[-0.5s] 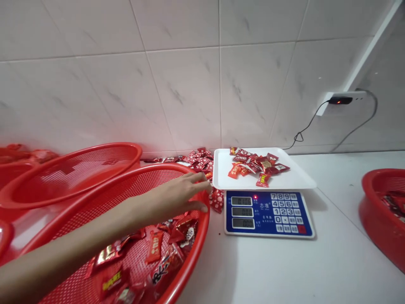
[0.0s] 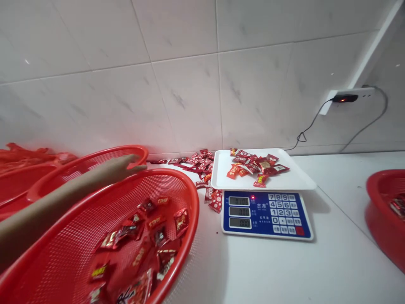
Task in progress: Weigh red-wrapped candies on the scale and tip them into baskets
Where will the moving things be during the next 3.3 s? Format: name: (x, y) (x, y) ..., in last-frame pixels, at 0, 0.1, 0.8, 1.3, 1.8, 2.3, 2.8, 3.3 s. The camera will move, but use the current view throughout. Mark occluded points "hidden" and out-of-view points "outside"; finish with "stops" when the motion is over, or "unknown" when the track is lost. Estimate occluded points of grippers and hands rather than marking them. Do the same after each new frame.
red plastic mesh basket with candies: (108, 241) (150, 201) stops
bunch of red-wrapped candies: (255, 165) (255, 165) (252, 166) (260, 167) (261, 171) (253, 163) (246, 168) (246, 171)

